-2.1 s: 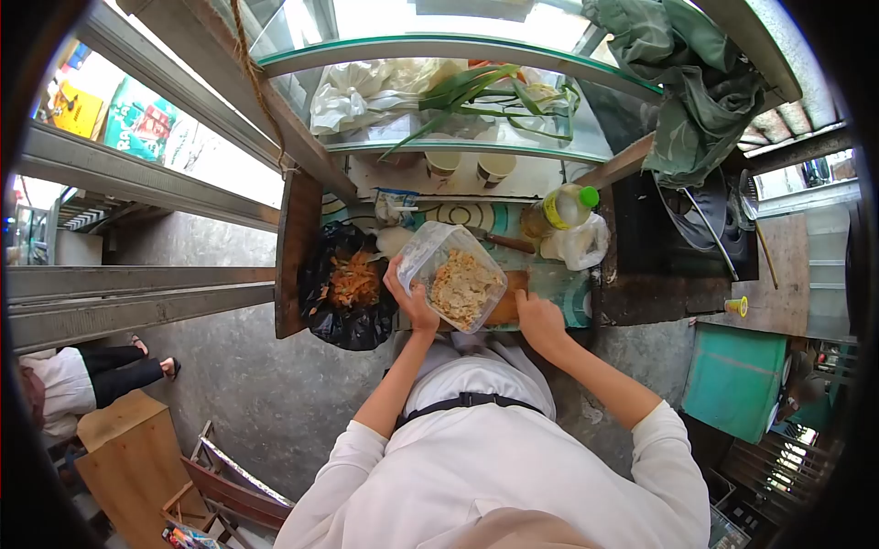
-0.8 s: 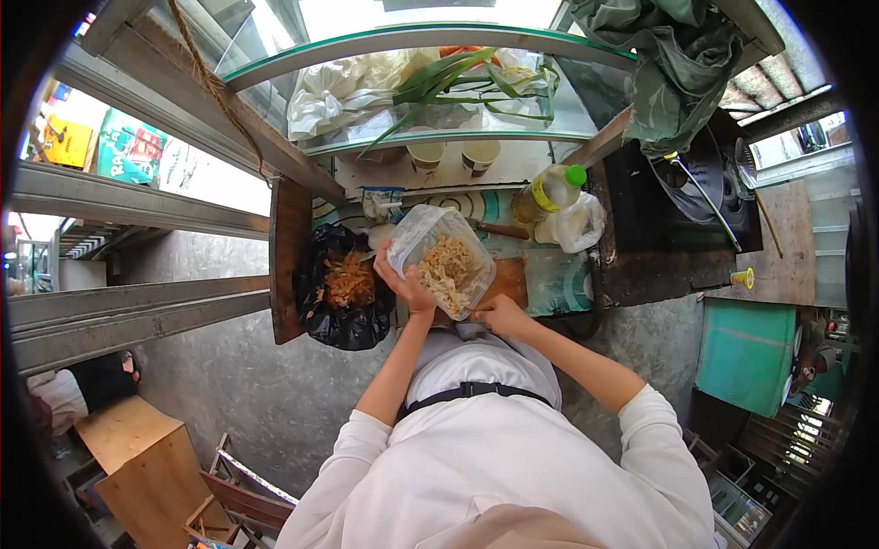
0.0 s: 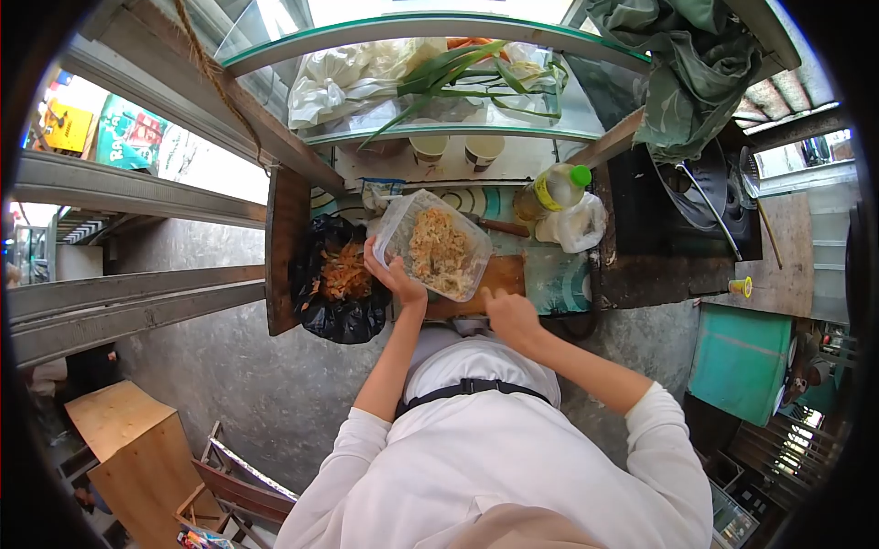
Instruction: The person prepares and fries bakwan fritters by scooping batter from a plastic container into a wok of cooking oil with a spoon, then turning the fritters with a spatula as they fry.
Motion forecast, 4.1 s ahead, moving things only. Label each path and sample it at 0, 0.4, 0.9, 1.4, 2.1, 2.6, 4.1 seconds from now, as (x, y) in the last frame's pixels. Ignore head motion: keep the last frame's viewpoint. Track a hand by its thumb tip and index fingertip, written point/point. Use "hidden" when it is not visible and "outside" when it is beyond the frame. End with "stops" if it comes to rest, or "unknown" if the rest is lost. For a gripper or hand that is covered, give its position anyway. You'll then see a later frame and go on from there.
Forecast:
clear plastic batter container: (433, 246) (434, 248) (437, 253) (448, 254) (447, 261) (458, 260) (460, 262)
gold spoon: (470, 289) (474, 281) (476, 263) (487, 296) (482, 294) (501, 281) (483, 296)
left hand: (395, 259)/(374, 237) (395, 258)/(376, 236) (394, 263)/(378, 240) (412, 261)/(392, 234) (406, 266)/(393, 241) (422, 263)/(402, 235) (421, 264)/(404, 238)
right hand: (493, 306)/(490, 293) (489, 300)/(483, 286) (495, 274)/(497, 277) (498, 299)/(496, 296) (499, 305)/(497, 303) (519, 288)/(518, 286) (498, 300)/(494, 310)

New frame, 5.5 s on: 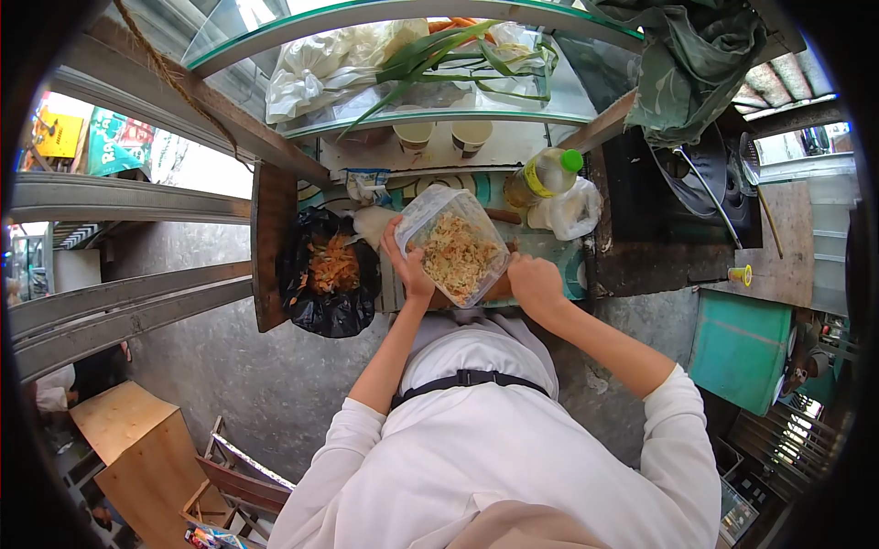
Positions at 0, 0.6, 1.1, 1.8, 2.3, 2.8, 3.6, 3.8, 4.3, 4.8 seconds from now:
gold spoon: (500, 259) (469, 288) (474, 278) (481, 261) (476, 239) (469, 208) (498, 253) (481, 269) (485, 272) (461, 296)
left hand: (419, 250)/(403, 218) (413, 242)/(401, 213) (408, 243)/(395, 215) (405, 240)/(392, 214) (417, 234)/(400, 204) (421, 213)/(407, 194) (416, 225)/(402, 198) (427, 227)/(411, 196) (425, 233)/(408, 202) (404, 246)/(392, 212)
right hand: (516, 277)/(517, 278) (483, 295)/(476, 302) (487, 289)/(489, 291) (499, 272)/(498, 262) (497, 258)/(489, 234) (485, 228)/(481, 202) (519, 277)/(519, 276) (492, 288)/(491, 289) (498, 288)/(501, 290) (475, 299)/(469, 307)

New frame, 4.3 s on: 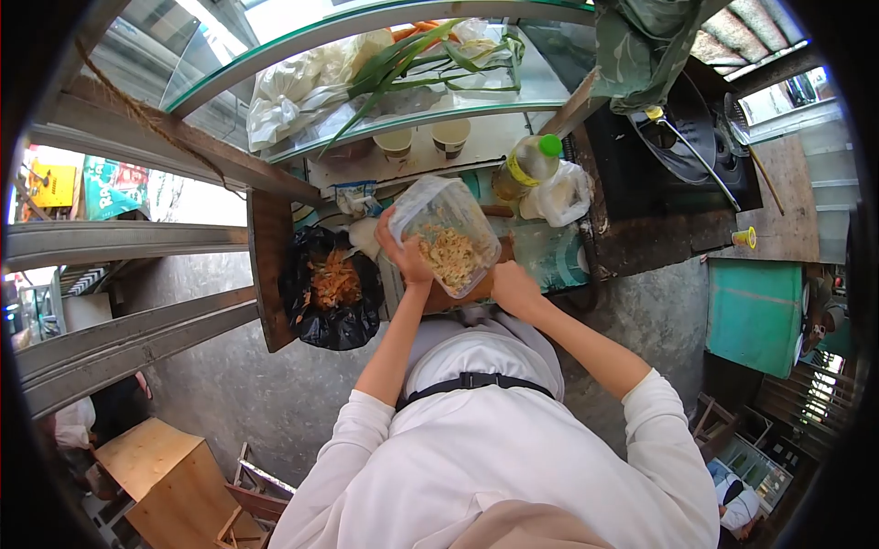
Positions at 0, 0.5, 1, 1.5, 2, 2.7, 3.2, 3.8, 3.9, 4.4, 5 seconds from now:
clear plastic batter container: (445, 235) (438, 245) (442, 248) (447, 242) (455, 246) (461, 264) (463, 268) (471, 268) stops
gold spoon: (482, 268) (461, 294) (474, 274) (484, 268) (494, 262) (535, 254) stops
left hand: (415, 237)/(395, 209) (397, 252)/(381, 221) (401, 257)/(384, 231) (405, 252)/(388, 225) (411, 255)/(398, 234) (430, 294)/(432, 286) (436, 303)/(429, 290) (449, 305)/(433, 289) (449, 307)/(433, 290) (461, 310)/(436, 296) (459, 311)/(436, 296)
right hand: (497, 282)/(500, 283) (474, 296)/(469, 304) (489, 289)/(489, 288) (474, 286)/(477, 287) (506, 269)/(508, 264) (664, 218)/(669, 220) (663, 216)/(665, 212) (665, 216)/(667, 217) (665, 219)/(667, 216) stops

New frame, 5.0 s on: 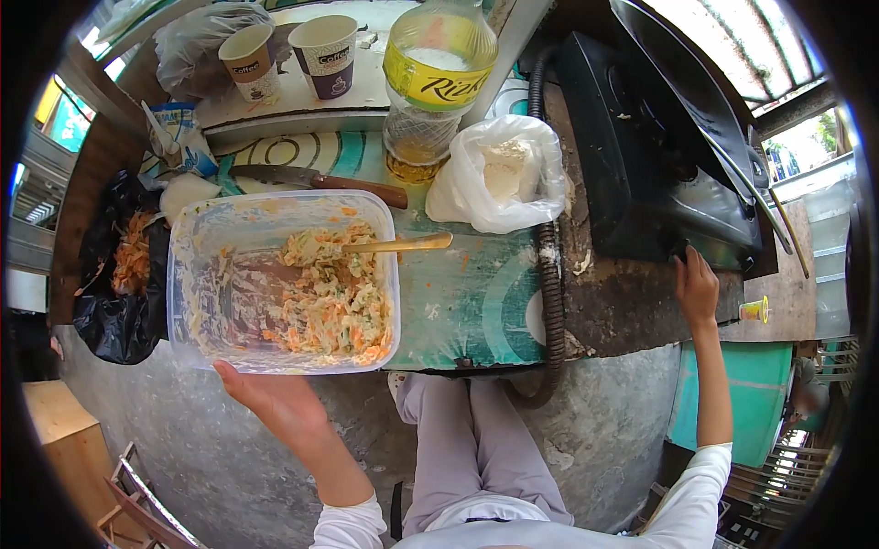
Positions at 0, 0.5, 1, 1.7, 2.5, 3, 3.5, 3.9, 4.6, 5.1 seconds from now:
clear plastic batter container: (284, 281) (285, 282) (285, 282) (286, 283) (279, 281) (286, 276) (285, 289) (297, 305) stops
long metal spatula: (739, 178) (739, 178) (739, 178) (739, 178) (728, 152) (784, 166) (795, 173) (794, 179) (791, 182) (780, 179)
left hand: (208, 358)/(215, 319) (212, 363)/(216, 322) (211, 367)/(213, 324) (213, 368)/(213, 330) (220, 344)/(216, 321) (235, 325)/(227, 321) (242, 348)/(237, 357) (271, 368)/(271, 400) (293, 376)/(283, 418) (290, 370)/(280, 412)
right hand: (682, 260)/(689, 249) (682, 257)/(690, 248) (682, 255)/(690, 248) (683, 253)/(690, 247) (775, 205)/(763, 230) (804, 236)/(802, 251) (813, 247)/(812, 259) (812, 240)/(810, 251) (811, 256)/(804, 261) (801, 270)/(795, 274)

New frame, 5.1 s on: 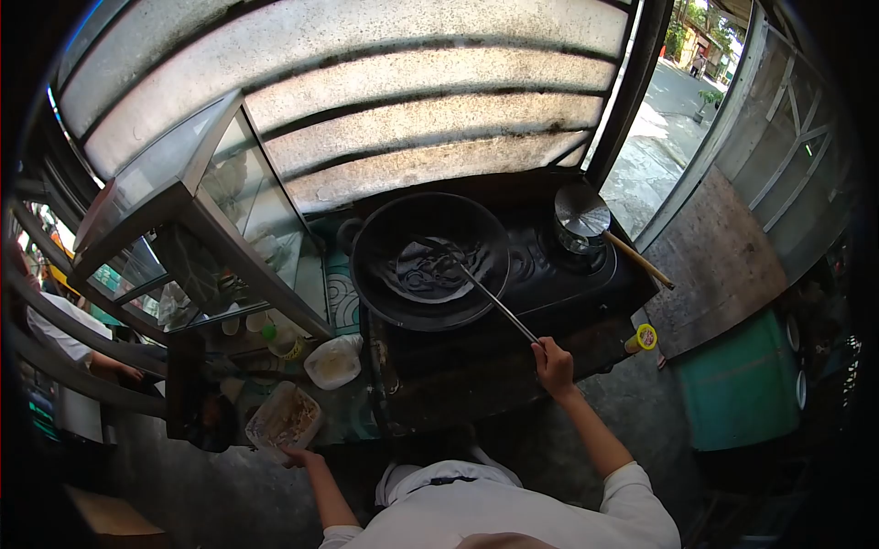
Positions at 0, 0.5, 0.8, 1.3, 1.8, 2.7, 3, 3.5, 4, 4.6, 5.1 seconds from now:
clear plastic batter container: (283, 421) (284, 422) (285, 421) (285, 422) (286, 414) (259, 398) (243, 402) stops
gold spoon: (294, 392) (294, 392) (294, 392) (294, 392) (294, 392) (276, 413) (283, 401) (291, 431) (278, 417) stops
long metal spatula: (483, 291) (493, 302) (566, 256) (590, 246) stops
left hand: (280, 442)/(283, 464) (279, 442)/(284, 463) (281, 442)/(287, 463) (283, 446)/(290, 464) (266, 443)/(264, 444) (236, 401)/(230, 387) (227, 402)/(221, 382) (227, 404)/(220, 387) stops
right hand: (534, 343)/(540, 344) (540, 348)/(544, 351) (587, 310)/(575, 322) (610, 270)/(591, 275) (435, 366)/(436, 352) (279, 421)/(271, 411) (287, 411)/(286, 403) (285, 435)/(289, 439) (273, 425)/(280, 426) (280, 439)/(285, 439) (276, 433)/(282, 434)

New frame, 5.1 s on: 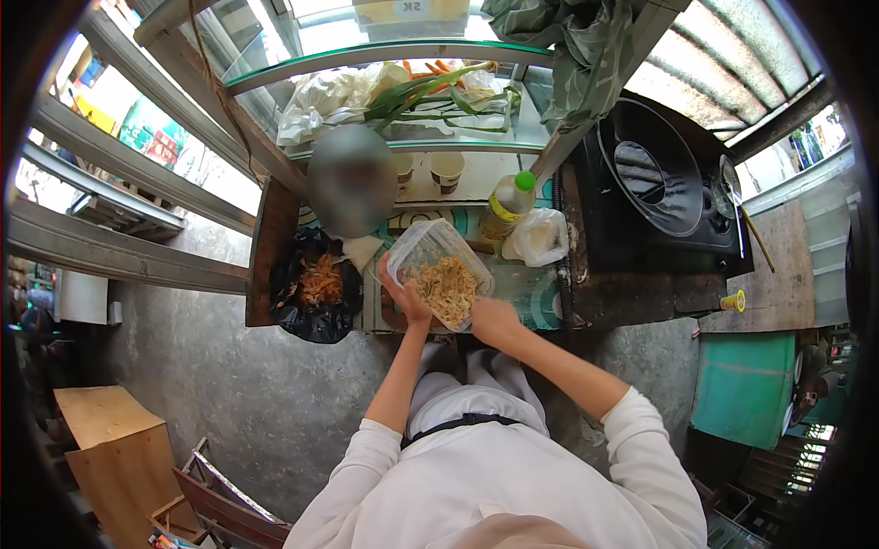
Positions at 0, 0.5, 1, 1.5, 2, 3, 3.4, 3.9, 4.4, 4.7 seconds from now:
gold spoon: (466, 299) (478, 299) (469, 292) (474, 296) (476, 283) (456, 313) (462, 305) (449, 317) (473, 302) (451, 309)
right hand: (476, 318)/(480, 320) (488, 320)/(491, 320) (476, 298)/(475, 307) (483, 317)/(486, 315) (492, 298)/(494, 299) (469, 315)/(466, 328) (470, 321)/(472, 322) (466, 331)/(467, 330) (485, 315)/(483, 305) (465, 316)/(460, 305)

